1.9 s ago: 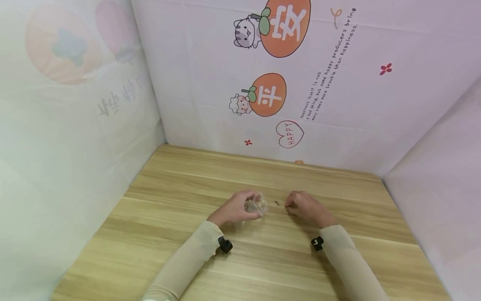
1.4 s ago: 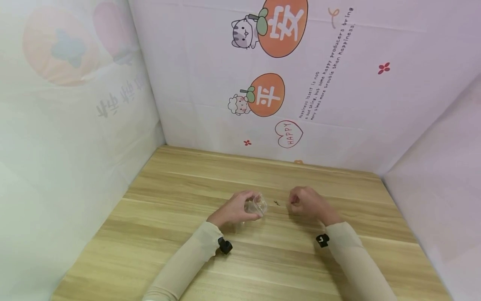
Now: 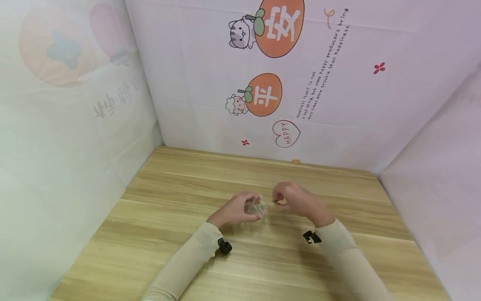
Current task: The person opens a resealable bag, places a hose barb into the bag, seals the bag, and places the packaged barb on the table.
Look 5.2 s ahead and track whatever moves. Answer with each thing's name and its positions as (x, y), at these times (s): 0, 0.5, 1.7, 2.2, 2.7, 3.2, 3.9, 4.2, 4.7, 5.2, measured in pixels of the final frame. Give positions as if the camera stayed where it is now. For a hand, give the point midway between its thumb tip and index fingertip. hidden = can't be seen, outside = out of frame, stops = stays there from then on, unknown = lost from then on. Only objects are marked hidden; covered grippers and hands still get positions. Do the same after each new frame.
small metal hose barb: (274, 201) (263, 202) hidden hidden hidden hidden hidden hidden hidden hidden
right hand: (281, 203) (267, 203) (281, 196) (282, 201) (280, 204) (280, 205) (283, 208) (285, 207) (284, 206) (279, 207)

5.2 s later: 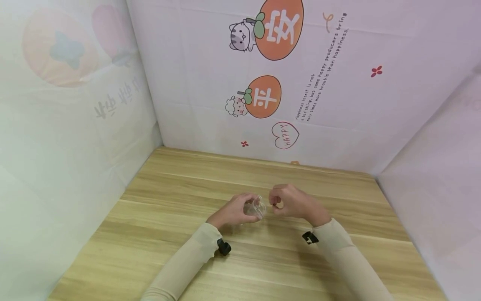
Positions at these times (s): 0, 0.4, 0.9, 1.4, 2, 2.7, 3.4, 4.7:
right hand: (278, 207) (272, 206) (263, 204) (273, 200) (278, 201) (278, 203) (277, 202) (282, 203)

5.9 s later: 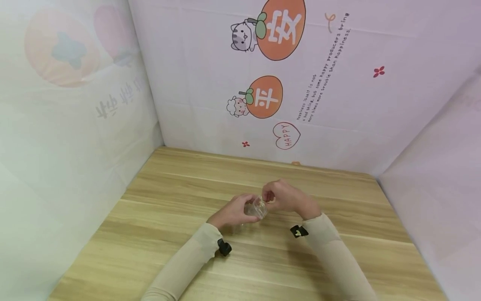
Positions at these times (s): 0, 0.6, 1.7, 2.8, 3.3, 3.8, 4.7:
clear resealable plastic bag: (254, 211) (254, 210) (249, 205) (248, 206) (248, 207) (249, 206) (261, 204)
left hand: (265, 210) (264, 209) (260, 201) (252, 190) (251, 190) (250, 188) (256, 190)
right hand: (270, 204) (266, 201) (264, 200) (264, 199) (266, 198) (270, 197) (282, 194)

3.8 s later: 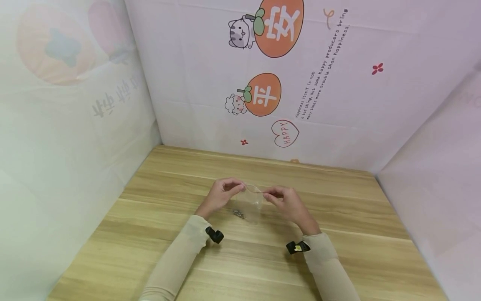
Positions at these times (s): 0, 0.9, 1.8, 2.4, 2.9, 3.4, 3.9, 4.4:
clear resealable plastic bag: (248, 205) (260, 202) (261, 204) stops
left hand: (249, 187) (255, 189) (258, 190) stops
right hand: (268, 196) (281, 193) (281, 189) (267, 186) (258, 193) (262, 191) stops

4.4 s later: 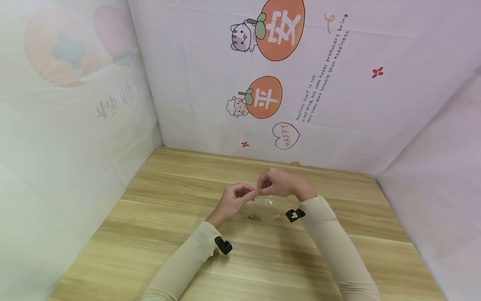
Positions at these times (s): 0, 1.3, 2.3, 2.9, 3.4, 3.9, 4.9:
right hand: (263, 194) (264, 193) (268, 194) (270, 194) (272, 194) (275, 194) (277, 195)

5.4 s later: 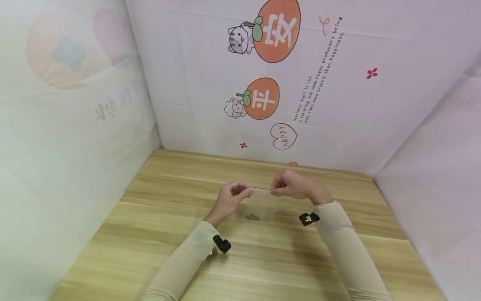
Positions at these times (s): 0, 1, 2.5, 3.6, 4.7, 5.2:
right hand: (277, 194) (280, 192) (283, 194) (258, 191) (286, 194) (290, 200)

